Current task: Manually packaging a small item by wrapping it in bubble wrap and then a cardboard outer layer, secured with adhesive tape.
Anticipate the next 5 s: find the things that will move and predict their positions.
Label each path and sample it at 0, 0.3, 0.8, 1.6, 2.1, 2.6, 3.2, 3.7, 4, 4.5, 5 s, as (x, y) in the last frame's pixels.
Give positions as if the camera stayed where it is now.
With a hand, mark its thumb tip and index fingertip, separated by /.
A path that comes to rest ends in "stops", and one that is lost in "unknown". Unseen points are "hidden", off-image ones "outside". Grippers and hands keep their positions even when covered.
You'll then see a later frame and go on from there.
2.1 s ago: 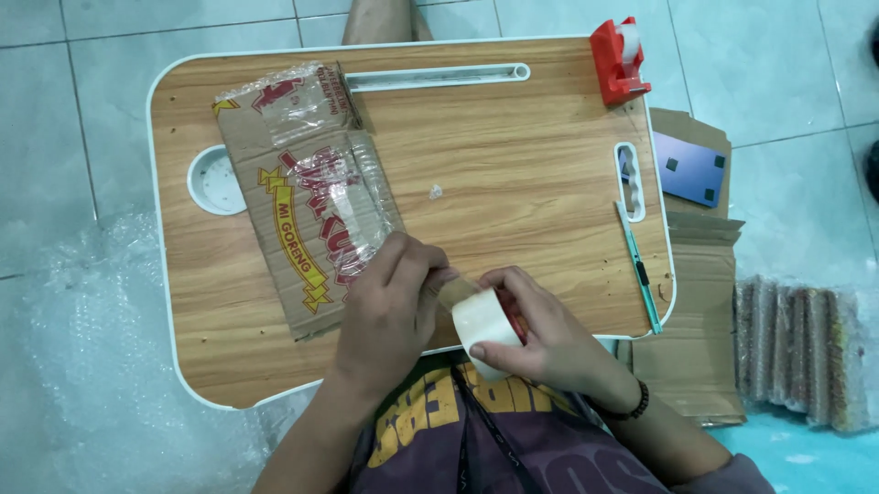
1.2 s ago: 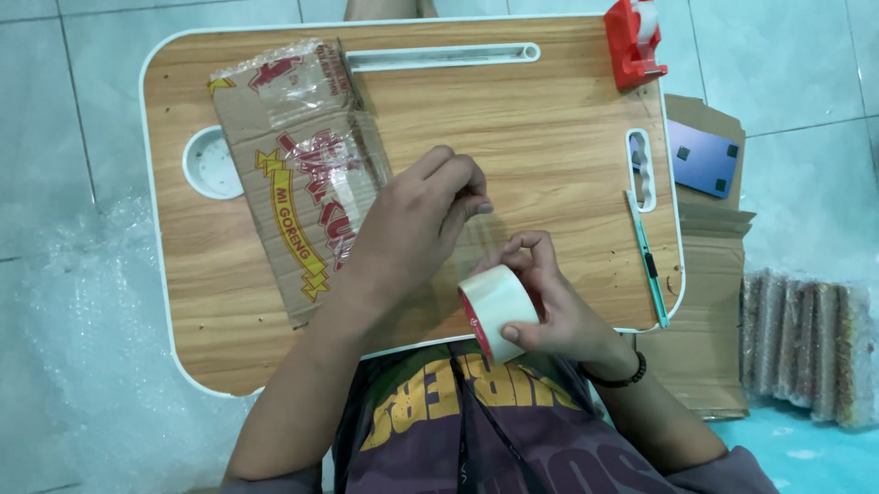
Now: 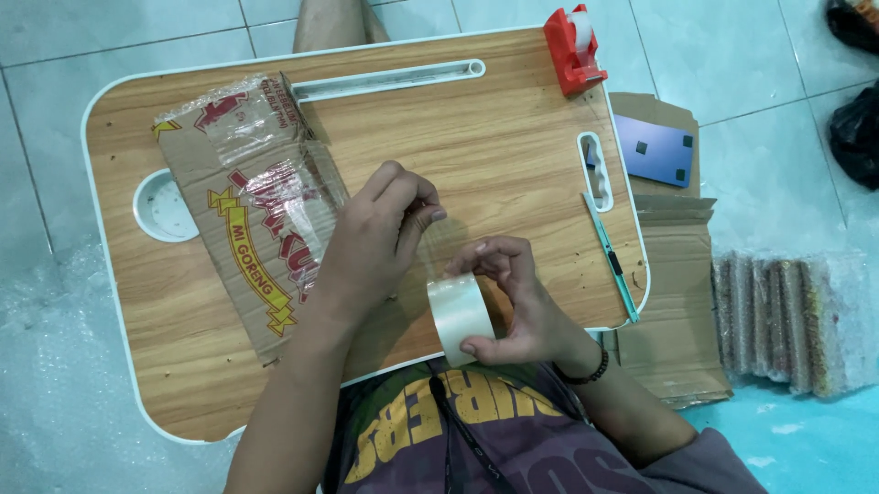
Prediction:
clear packing tape roll: (463, 320) (461, 327) (465, 337) (485, 347) (466, 354) (464, 347) (568, 340) (704, 314) (603, 299) (502, 281) (494, 281)
green utility knife: (611, 259) (611, 259) (611, 259) (611, 259) (611, 259) (611, 259) (588, 238) (571, 222) (476, 221) (457, 242) (472, 249)
left hand: (442, 202)/(428, 210) (444, 208)/(430, 212) (452, 216)/(441, 214) (463, 221)/(460, 222) (453, 213)/(445, 212) (441, 196)/(439, 197) (458, 204)/(450, 181) (596, 283)/(579, 254) (448, 257)/(454, 214) (408, 297)/(437, 218) (420, 297)/(445, 232)
right hand: (459, 352)/(478, 256) (459, 352)/(474, 258) (460, 363)/(451, 270) (489, 370)/(451, 249) (471, 374)/(438, 282) (465, 380)/(428, 247) (586, 347)/(560, 198) (727, 328)/(755, 205) (608, 304)/(603, 211) (501, 299)/(502, 163) (489, 303)/(490, 163)

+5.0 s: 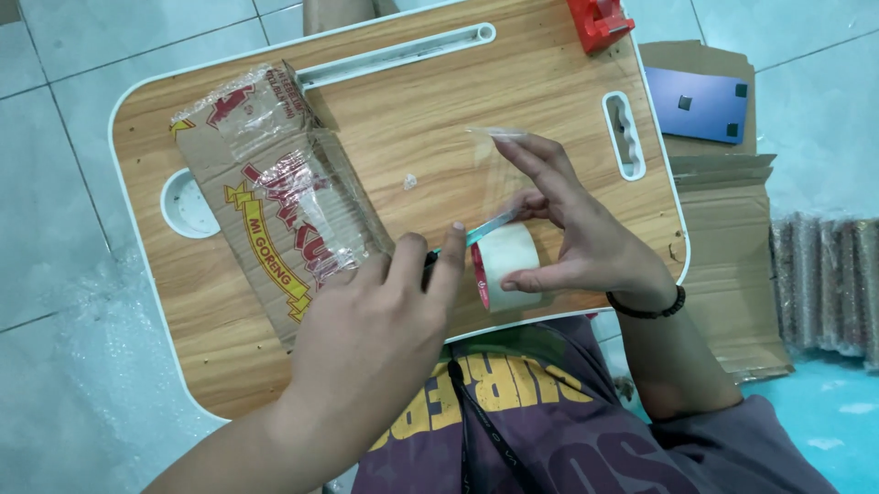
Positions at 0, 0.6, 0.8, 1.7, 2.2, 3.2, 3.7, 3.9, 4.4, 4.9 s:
clear packing tape roll: (507, 268) (509, 258) stops
green utility knife: (470, 236) (480, 232) (496, 226) (498, 222) (497, 222) (501, 226) (495, 237) (495, 236) (492, 238) (495, 229)
left hand: (425, 287)/(448, 219) (456, 279)/(468, 220) (460, 271)/(467, 221) (463, 271)/(471, 224) (465, 271)/(472, 223) (472, 283)/(473, 232) (467, 295)/(469, 237) (468, 294)/(469, 236) (466, 290)/(464, 240) (458, 274)/(461, 236)
right hand: (504, 290)/(498, 142) (505, 276)/(493, 146) (500, 271)/(493, 146) (498, 264)/(493, 148) (502, 268)/(499, 144) (502, 276)/(501, 145) (502, 284)/(501, 145) (504, 285)/(497, 149) stops

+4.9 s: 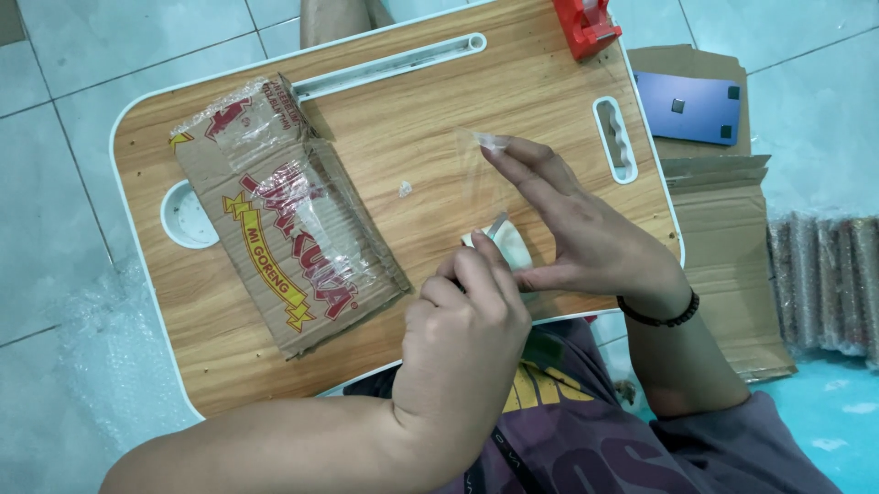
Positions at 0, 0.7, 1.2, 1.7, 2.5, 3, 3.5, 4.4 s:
clear packing tape roll: (508, 252) (500, 263) (500, 265) (505, 266) (507, 272) (507, 270) (563, 226) (614, 206)
green utility knife: (492, 229) (444, 231) (422, 189) (409, 175) stops
strip of clear tape: hidden (482, 168) (488, 170) (497, 146) (518, 134) (552, 145) (616, 159) (525, 200)
left hand: (455, 274)/(457, 237) (414, 278)/(412, 234) (395, 228)/(389, 194) (500, 231)/(469, 212) (504, 229)/(500, 229) (505, 234)/(500, 234) (528, 202)/(525, 197) (493, 227)/(500, 155)
right hand: (508, 284)/(490, 153) (506, 305)/(492, 144) (503, 297)/(494, 145) (502, 299)/(501, 138) (512, 254)/(515, 127) (519, 316)/(561, 146) (552, 270)/(636, 151) (568, 304)/(534, 181)

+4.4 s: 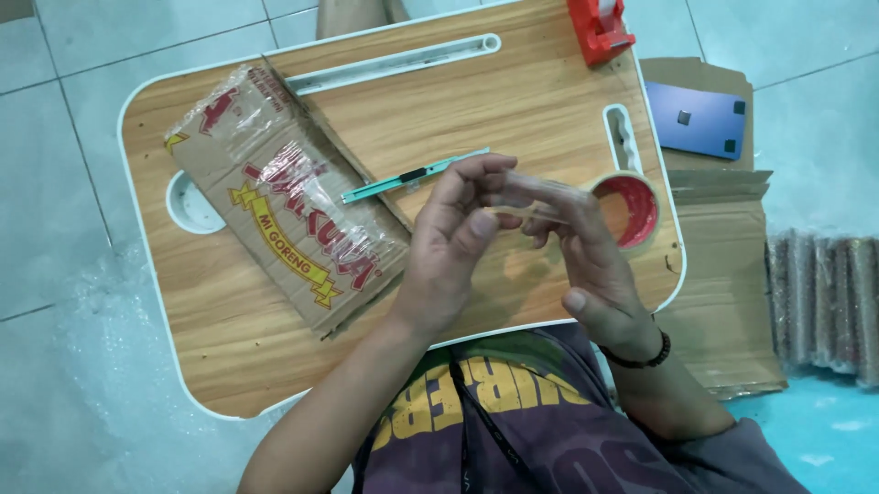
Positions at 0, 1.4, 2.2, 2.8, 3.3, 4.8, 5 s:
green utility knife: (415, 176) (415, 176) (415, 176) (388, 180) (451, 130) (465, 139) (465, 139)
printed cardboard package: (288, 198) (288, 198) (288, 198) (288, 198) (333, 195) (386, 235) (389, 245)
strip of clear tape: (529, 200) (494, 191) (450, 231) (265, 276) (401, 292) (393, 297) (349, 293)
left hand: (498, 224)/(504, 157) (472, 273)/(467, 267) (444, 275)/(440, 248) (262, 272)/(263, 270) (393, 295)/(392, 292) (377, 291)/(384, 287) (340, 286)/(346, 286)
right hand: (569, 304)/(537, 183) (505, 236)/(547, 148) (473, 249)/(549, 158) (408, 190)/(393, 152) (479, 156)/(465, 138) (411, 213)/(396, 173) (403, 235)/(389, 188)

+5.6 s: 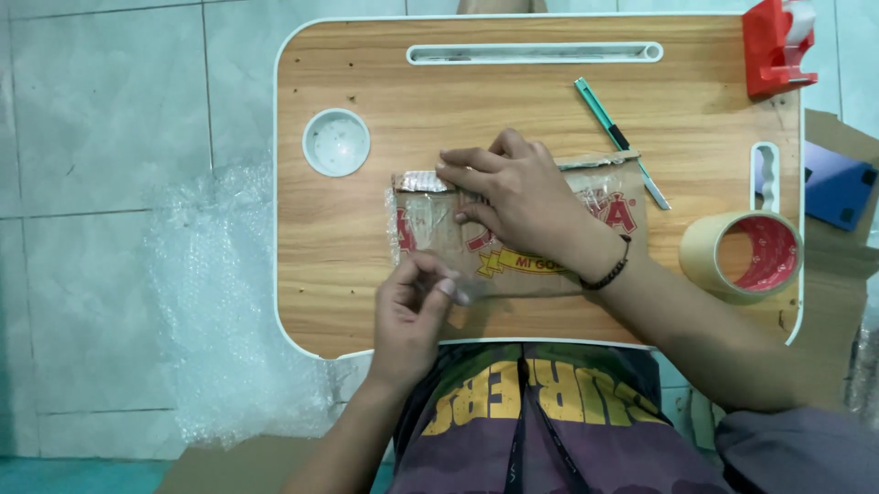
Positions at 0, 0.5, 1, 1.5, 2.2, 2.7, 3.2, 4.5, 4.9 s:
printed cardboard package: (516, 229) (518, 263) (516, 265) (517, 267) (520, 269) (523, 267) (522, 270) stops
strip of clear tape: (464, 288) (431, 262) (425, 242) (443, 246) (449, 234) (449, 233) (438, 234) (431, 227) (429, 226)
left hand: (452, 279)/(457, 279) (425, 247)/(417, 251) (389, 244)/(416, 236) (437, 247)/(438, 235) (435, 248)/(439, 241) (439, 249)/(443, 242) (428, 256)/(431, 251) (418, 245)/(396, 231) (415, 243)/(395, 231)
right hand: (451, 216)/(440, 171) (445, 242)/(453, 203) (448, 251)/(445, 214) (444, 230)/(452, 220) (463, 214)/(457, 224) (461, 212)/(462, 223) (456, 206)/(448, 201) (444, 196)/(441, 199) (441, 193)/(439, 194)

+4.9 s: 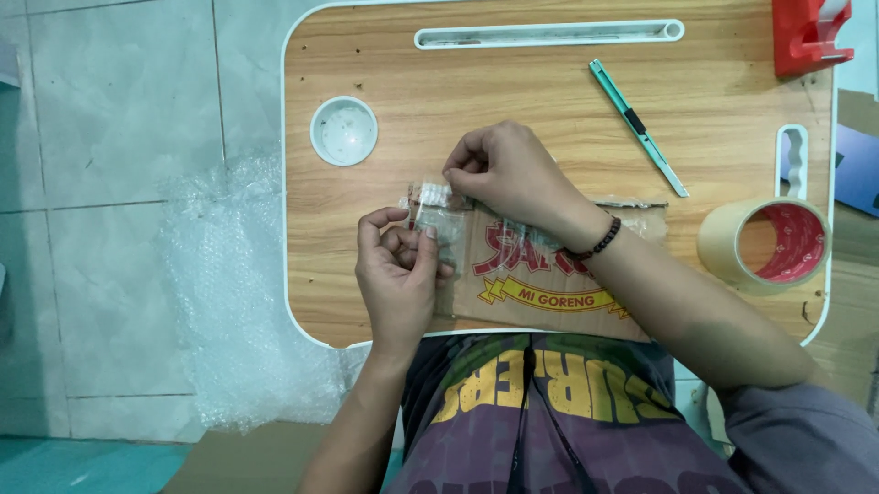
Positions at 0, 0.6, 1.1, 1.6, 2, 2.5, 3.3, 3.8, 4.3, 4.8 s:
left hand: (426, 231)/(406, 218) (424, 230)/(406, 221) (424, 232)/(407, 221) (423, 232)/(407, 221) (427, 234)/(409, 223) (426, 234)/(410, 224) (420, 235)/(405, 225) (423, 247)/(407, 229) (428, 242)/(420, 243) (422, 244)/(405, 241)
right hand: (453, 181)/(451, 181) (450, 181)/(453, 181) (445, 182)/(450, 183) (445, 187)/(450, 186) (449, 182)/(452, 167) (452, 189)/(451, 188) (481, 268)/(461, 188) (476, 292)/(461, 172) (460, 271)/(451, 183) (459, 273)/(440, 203)

